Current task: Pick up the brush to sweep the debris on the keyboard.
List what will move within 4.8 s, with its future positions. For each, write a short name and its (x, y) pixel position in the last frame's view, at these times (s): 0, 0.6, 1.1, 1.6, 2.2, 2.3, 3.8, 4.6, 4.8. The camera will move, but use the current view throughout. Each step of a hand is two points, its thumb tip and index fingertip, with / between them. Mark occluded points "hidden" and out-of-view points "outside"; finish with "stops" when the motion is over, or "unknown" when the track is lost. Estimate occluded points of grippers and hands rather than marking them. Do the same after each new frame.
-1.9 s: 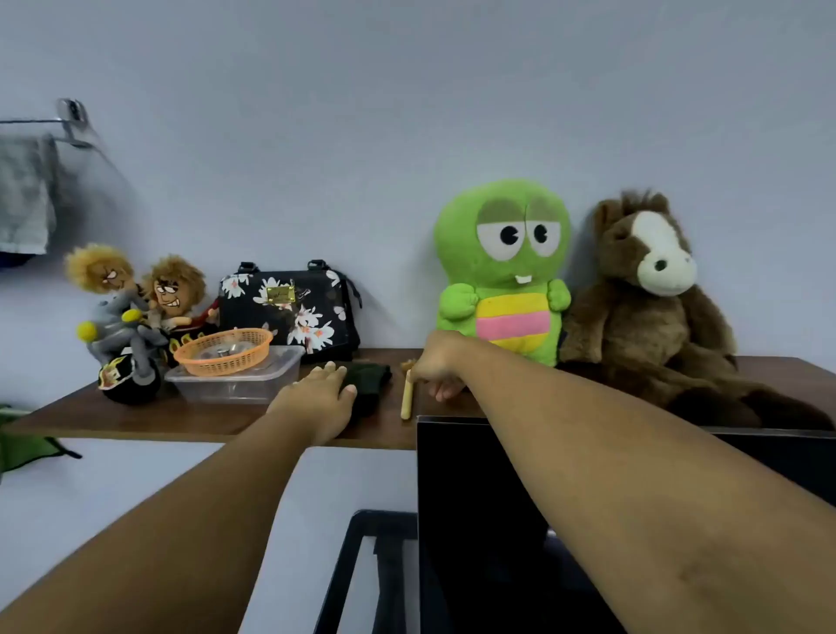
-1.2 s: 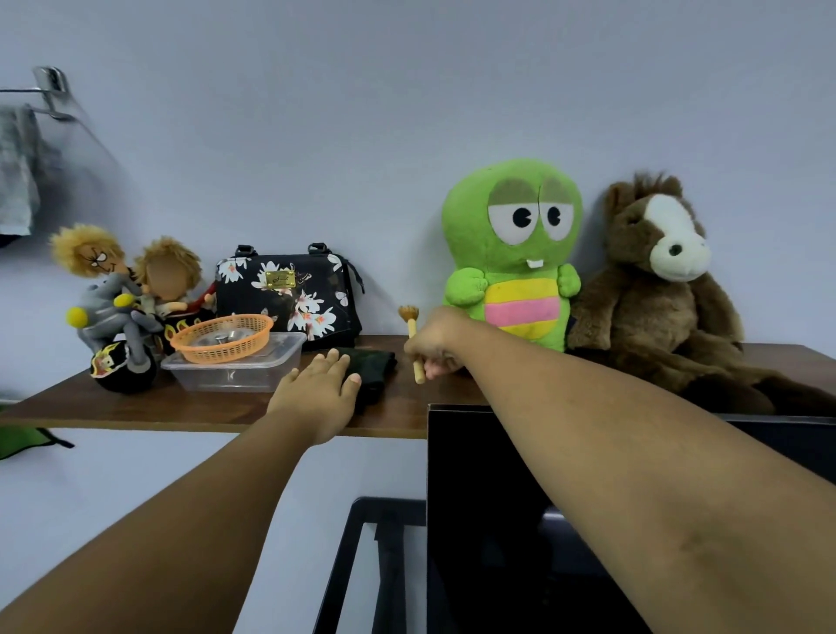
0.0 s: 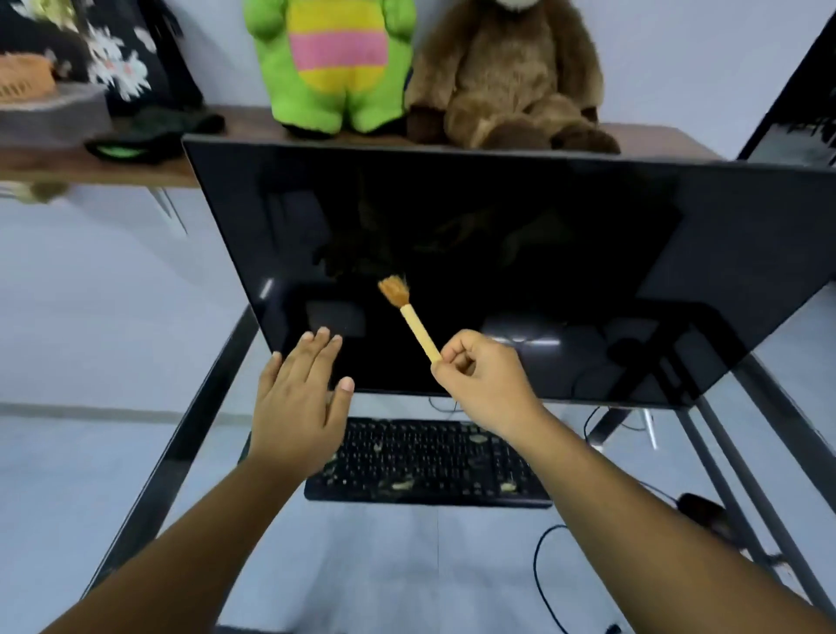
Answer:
small wooden-handled brush: (419, 331) (386, 424) (341, 422) (335, 429) (373, 430) (359, 439) (457, 435) (506, 441) (519, 433)
left hand: (344, 377)/(338, 336) (334, 488)/(298, 433) (318, 498)/(300, 432) (318, 497)/(300, 432) (320, 498)/(300, 432) (321, 499)/(299, 431) (372, 502)/(359, 412) (437, 479)/(415, 422) (446, 479)/(423, 424)
right hand: (436, 366)/(445, 371) (398, 409)/(407, 424) (350, 412)/(345, 422) (344, 420)/(338, 423) (382, 426)/(376, 433) (371, 430)/(365, 439) (461, 437)/(459, 433) (516, 442)/(514, 438) (527, 437)/(523, 432)

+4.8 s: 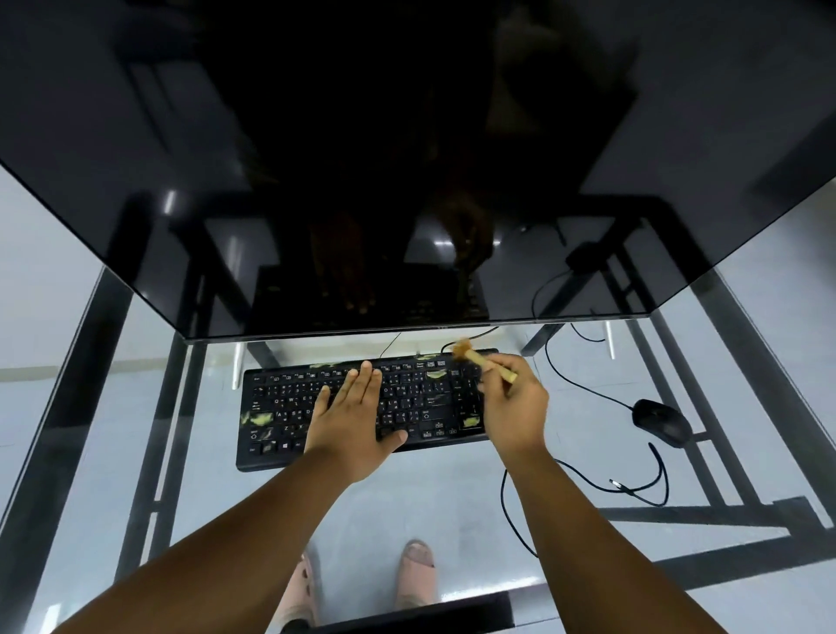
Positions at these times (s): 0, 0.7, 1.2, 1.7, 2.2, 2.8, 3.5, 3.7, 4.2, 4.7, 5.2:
small wooden-handled brush: (485, 363) (519, 380) (515, 386) (422, 380) (288, 401) (326, 414) (289, 457) (259, 472) (248, 470) (283, 472) (355, 414)
left hand: (406, 422)/(373, 363) (418, 423)/(383, 368) (417, 423)/(381, 369) (347, 417)/(305, 361) (247, 496)/(203, 409) (256, 476)/(217, 400) (251, 482)/(210, 414) (245, 488)/(201, 416) (241, 491)/(198, 420) (241, 492)/(197, 420) (264, 482)/(231, 413)
right hand: (494, 367)/(489, 361) (524, 388)/(520, 383) (529, 393)/(523, 390) (430, 379)/(438, 387) (285, 407)/(280, 403) (329, 418)/(319, 414) (292, 458)/(287, 455) (265, 470)/(259, 467) (254, 467)/(252, 461) (286, 471)/(279, 475) (352, 422)/(347, 411)

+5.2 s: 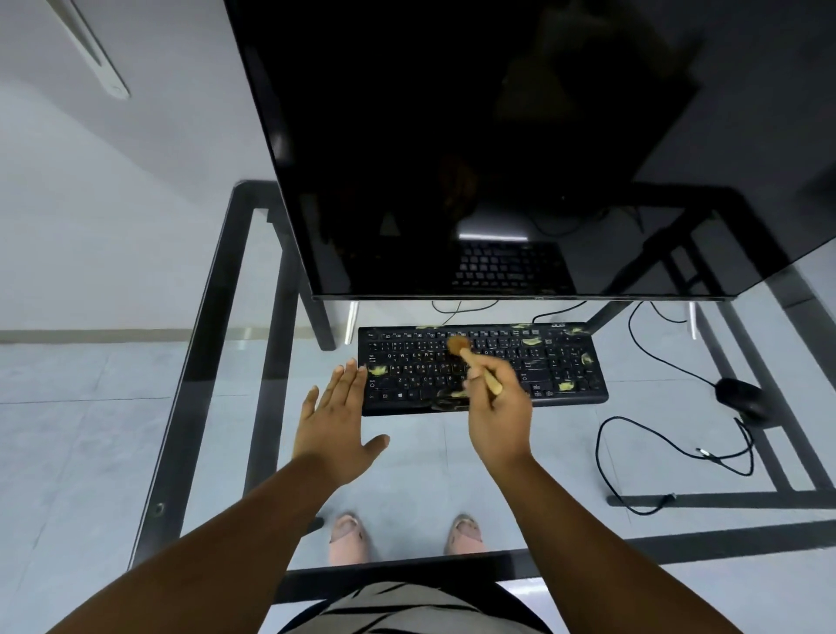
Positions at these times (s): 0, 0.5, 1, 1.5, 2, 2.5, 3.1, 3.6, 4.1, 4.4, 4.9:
small wooden-handled brush: (477, 366) (534, 374) (569, 400) (490, 428) (508, 408) (551, 398) (620, 406) (617, 390) (597, 364) (620, 360) (645, 378)
left hand: (387, 424)/(357, 361) (434, 420)/(407, 357) (448, 431)/(420, 361) (440, 441)/(397, 367) (427, 443)/(383, 365) (437, 436)/(395, 364) (487, 430)/(452, 367) (513, 421)/(475, 361) (510, 412)/(473, 356) (521, 409)/(485, 353) (534, 416)/(501, 358)
right hand: (474, 373)/(469, 363) (529, 384)/(524, 371) (559, 410)/(552, 402) (483, 437)/(473, 433) (503, 416)/(494, 411) (536, 407)/(531, 396) (599, 416)/(594, 407) (590, 401)/(586, 387) (566, 378)/(559, 358) (594, 372)/(590, 354) (614, 393)/(607, 377)

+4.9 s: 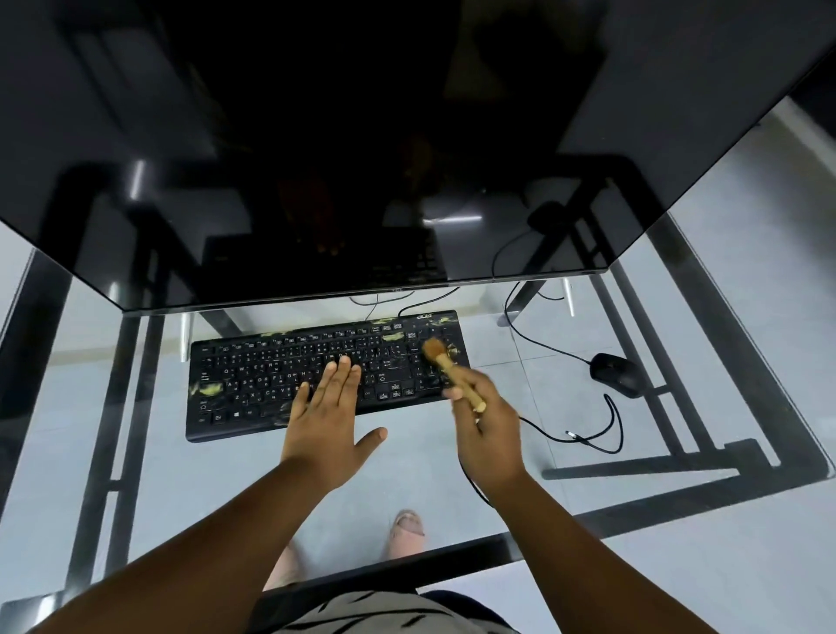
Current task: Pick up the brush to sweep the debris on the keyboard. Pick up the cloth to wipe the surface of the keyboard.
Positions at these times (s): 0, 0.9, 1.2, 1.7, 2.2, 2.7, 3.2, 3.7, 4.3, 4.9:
small wooden-handled brush: (456, 375) (490, 403) (478, 380) (372, 420) (278, 486) (237, 516) stops
left hand: (385, 420)/(351, 360) (395, 425)/(361, 365) (380, 424)/(343, 371) (263, 423)/(242, 380) (186, 440)/(175, 397) (152, 447)/(151, 397) (52, 351)/(35, 290) outside unknown
right hand: (456, 388)/(451, 372) (492, 414)/(484, 402) (488, 406)/(475, 396) (373, 455)/(384, 416) (267, 520)/(281, 472) (224, 545)/(251, 476) (141, 380)/(180, 308) outside outside outside

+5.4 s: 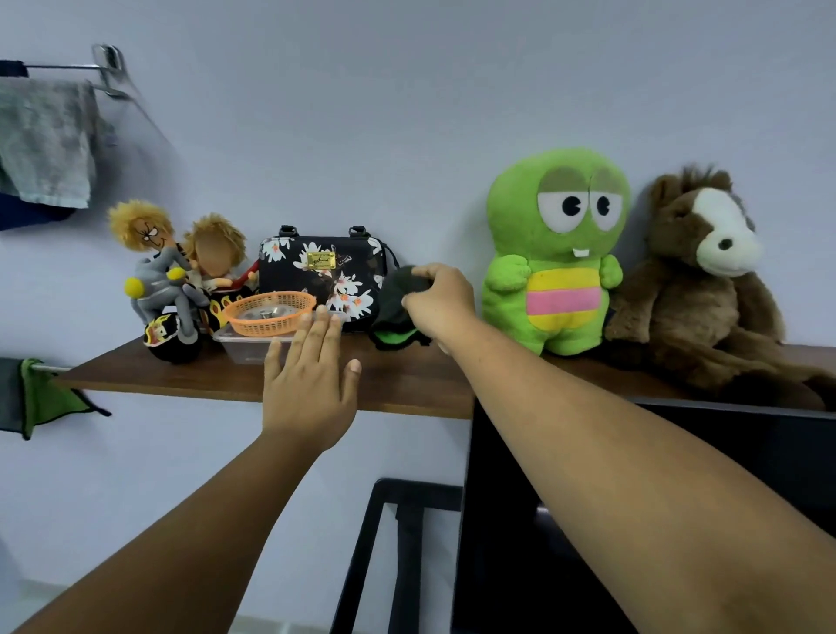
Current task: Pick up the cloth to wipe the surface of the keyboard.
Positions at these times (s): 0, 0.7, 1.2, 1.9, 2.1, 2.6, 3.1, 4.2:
dark gray and green cloth: (397, 309) (610, 557) outside outside outside outside outside outside
left hand: (350, 359)/(334, 314) (525, 633)/(507, 562) outside outside outside outside outside outside
right hand: (409, 299)/(412, 271) (632, 574)/(624, 513) outside outside outside outside outside outside

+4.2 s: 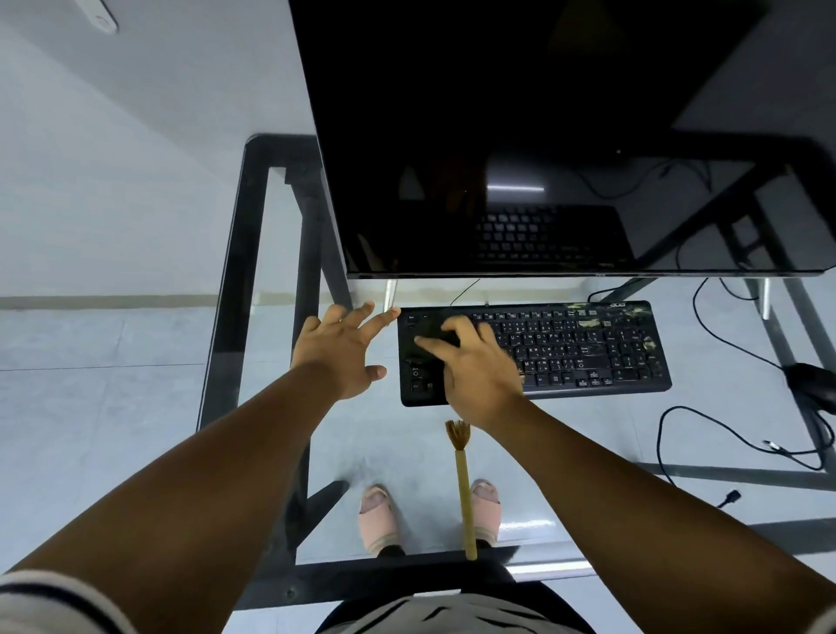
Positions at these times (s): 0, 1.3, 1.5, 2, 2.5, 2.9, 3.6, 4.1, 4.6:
small wooden-handled brush: (465, 489) (465, 489) (465, 489) (465, 489) (465, 489) (465, 489) (498, 494) (503, 464) (501, 463)
dark gray and green cloth: (430, 342) (425, 384) (434, 386) (446, 392) (485, 390) (526, 385) (540, 362) (544, 364) (481, 391)
left hand: (386, 360)/(396, 298) (384, 362)/(393, 299) (384, 361)/(394, 301) (407, 383)/(406, 336) (406, 386)/(403, 338) (414, 408)/(423, 386) (475, 478)/(478, 479) (504, 479)/(490, 452) (419, 387)/(407, 318)
right hand: (451, 363)/(420, 335) (451, 393)/(417, 402) (460, 393)/(431, 404) (471, 414)/(441, 411) (504, 415)/(475, 393) (550, 402)/(525, 381) (559, 366)/(538, 351) (560, 368)/(539, 352) (509, 405)/(482, 411)

